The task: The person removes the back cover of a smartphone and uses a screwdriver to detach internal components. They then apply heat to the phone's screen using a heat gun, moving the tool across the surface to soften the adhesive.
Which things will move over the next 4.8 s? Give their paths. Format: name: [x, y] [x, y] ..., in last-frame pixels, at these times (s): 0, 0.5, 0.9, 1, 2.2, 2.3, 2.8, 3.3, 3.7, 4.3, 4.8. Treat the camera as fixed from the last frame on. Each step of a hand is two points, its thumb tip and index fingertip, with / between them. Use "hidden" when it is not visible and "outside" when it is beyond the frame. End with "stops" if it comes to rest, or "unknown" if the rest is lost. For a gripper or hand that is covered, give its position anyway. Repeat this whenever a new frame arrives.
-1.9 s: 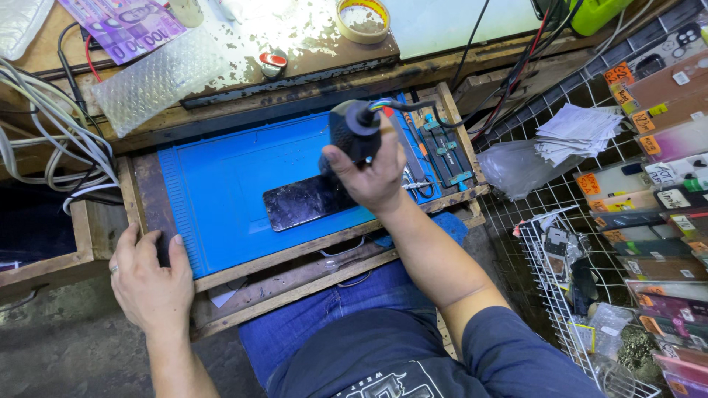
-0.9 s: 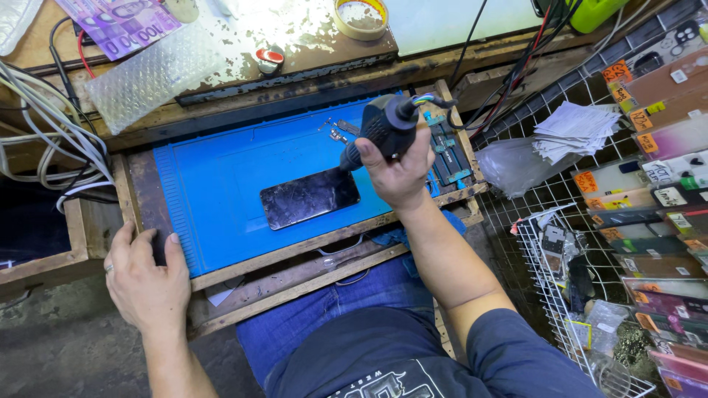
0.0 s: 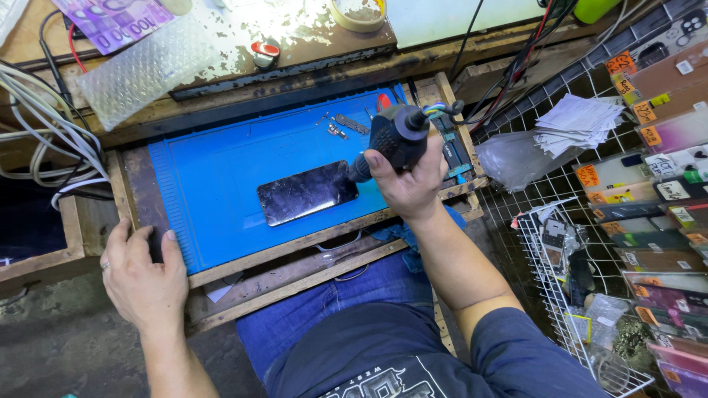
black corded heat gun: [395, 140] [397, 159] [379, 177] [357, 182] [355, 179] [375, 173] [279, 202] [273, 192] [279, 186] [334, 177] [367, 170]
right hand: [367, 156]/[406, 119] [369, 172]/[408, 138] [352, 191]/[389, 156] [332, 201]/[369, 161] [328, 200]/[371, 154] [344, 194]/[386, 152] [256, 234]/[291, 179] [249, 224]/[280, 167] [253, 222]/[284, 162] [307, 201]/[345, 152] [339, 189]/[378, 148]

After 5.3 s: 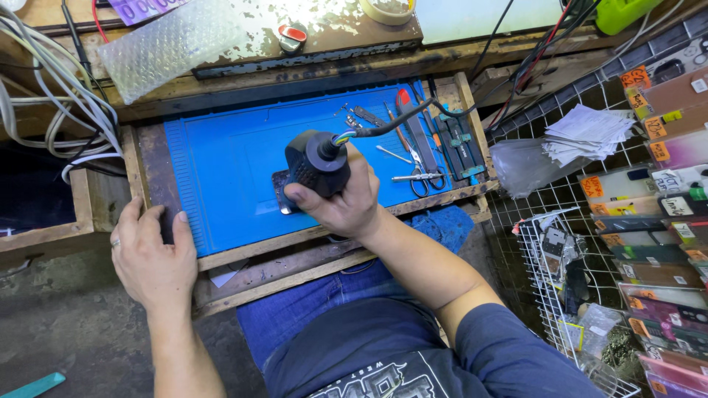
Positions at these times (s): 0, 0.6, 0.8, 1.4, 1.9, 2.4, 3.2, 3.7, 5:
black corded heat gun: [316, 166] [305, 164] [304, 167] [370, 162] [363, 158] [321, 132] [423, 107] [436, 143] [347, 180]
right hand: [289, 193]/[326, 139] [279, 195]/[315, 139] [276, 201]/[310, 143] [341, 183]/[384, 138] [335, 180]/[373, 135] [296, 153]/[333, 104] [395, 117]/[427, 107] [407, 159]/[447, 123] [318, 207]/[368, 155]

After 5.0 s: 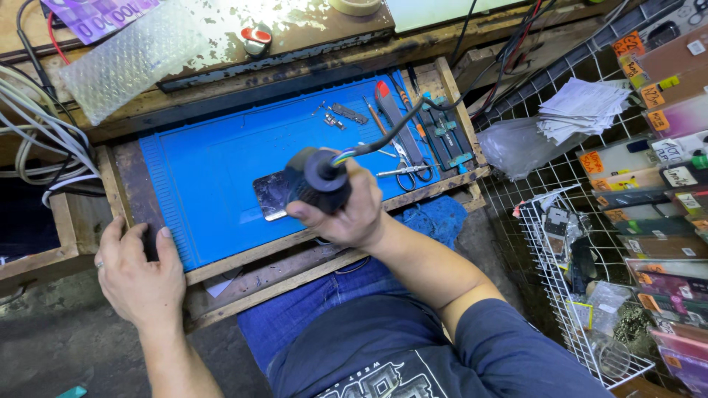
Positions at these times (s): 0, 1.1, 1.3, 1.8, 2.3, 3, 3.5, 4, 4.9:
black corded heat gun: [316, 182] [338, 170] [384, 161] [289, 170] [281, 183] [280, 182] [270, 174] [254, 136] [304, 88]
left hand: [164, 237]/[146, 234] [162, 238]/[143, 233] [163, 240]/[144, 235] [161, 240]/[142, 235] [162, 239]/[143, 235] [161, 240]/[141, 236] [161, 239]/[142, 235] [161, 240]/[142, 236] [120, 216]/[91, 206]
right hand: [290, 212]/[336, 155] [312, 197]/[356, 141] [349, 184]/[397, 136] [265, 202]/[297, 146] [258, 218]/[288, 157] [257, 220]/[286, 159] [249, 210]/[278, 147] [229, 171]/[263, 110] [266, 114]/[310, 52]

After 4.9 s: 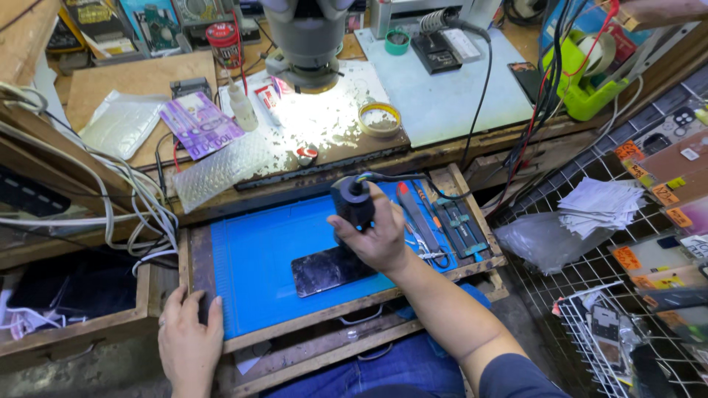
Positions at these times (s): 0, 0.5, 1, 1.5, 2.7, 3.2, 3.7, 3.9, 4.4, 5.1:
black corded heat gun: [353, 205] [323, 232] [327, 228] [333, 197] [328, 213] [320, 235] [319, 244] [320, 245] [323, 238] [332, 219]
left hand: [218, 301]/[201, 293] [245, 270]/[234, 262] [236, 266]/[229, 260] [235, 274]/[225, 268] [250, 277]/[240, 267] [251, 277]/[240, 267] [251, 274]/[241, 264] [251, 277]/[242, 267] stops
right hand: [329, 221]/[357, 184] [307, 252]/[327, 207] [308, 252]/[328, 218] [316, 220]/[337, 179] [315, 241]/[331, 201] [313, 271]/[330, 215] [311, 279]/[324, 222] [312, 283]/[326, 223] [313, 274]/[330, 218] [318, 247]/[338, 208]

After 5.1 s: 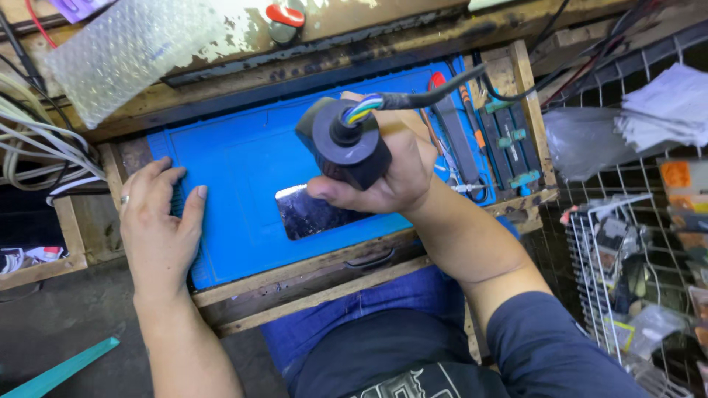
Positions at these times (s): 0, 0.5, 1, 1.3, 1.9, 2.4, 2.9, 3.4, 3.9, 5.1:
black corded heat gun: [343, 143] [396, 108] [416, 100] [422, 107] [436, 162] [448, 147] [455, 139] [459, 135] [459, 133] [438, 169]
right hand: [313, 191]/[359, 123] [355, 147]/[407, 80] [373, 136]/[430, 63] [378, 142]/[435, 67] [404, 208]/[449, 121] [408, 191]/[472, 113] [417, 184]/[482, 105] [419, 172]/[496, 93] [421, 170]/[494, 92] [408, 213]/[461, 126]

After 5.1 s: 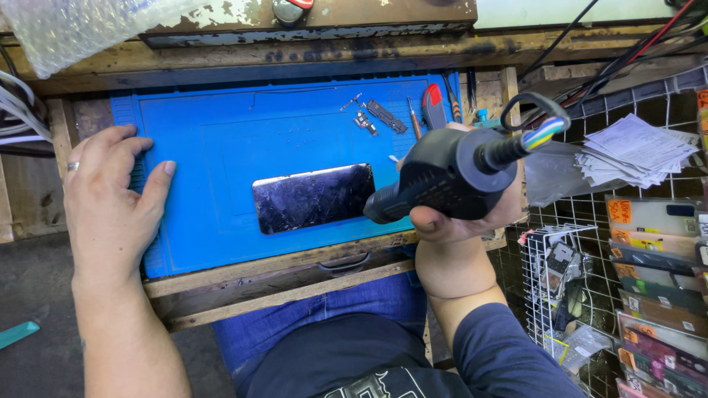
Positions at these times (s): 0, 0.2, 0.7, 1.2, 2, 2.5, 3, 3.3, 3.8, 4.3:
black corded heat gun: [446, 177] [438, 188] [422, 199] [404, 208] [316, 248] [344, 235] [404, 224] [433, 221] [460, 209] [465, 141]
right hand: [410, 221]/[473, 134] [404, 234]/[464, 140] [387, 251]/[425, 164] [373, 271]/[406, 162] [293, 311]/[313, 206] [321, 294]/[341, 187] [368, 276]/[387, 194] [393, 272]/[424, 199] [415, 246]/[520, 180] [425, 175]/[504, 105]

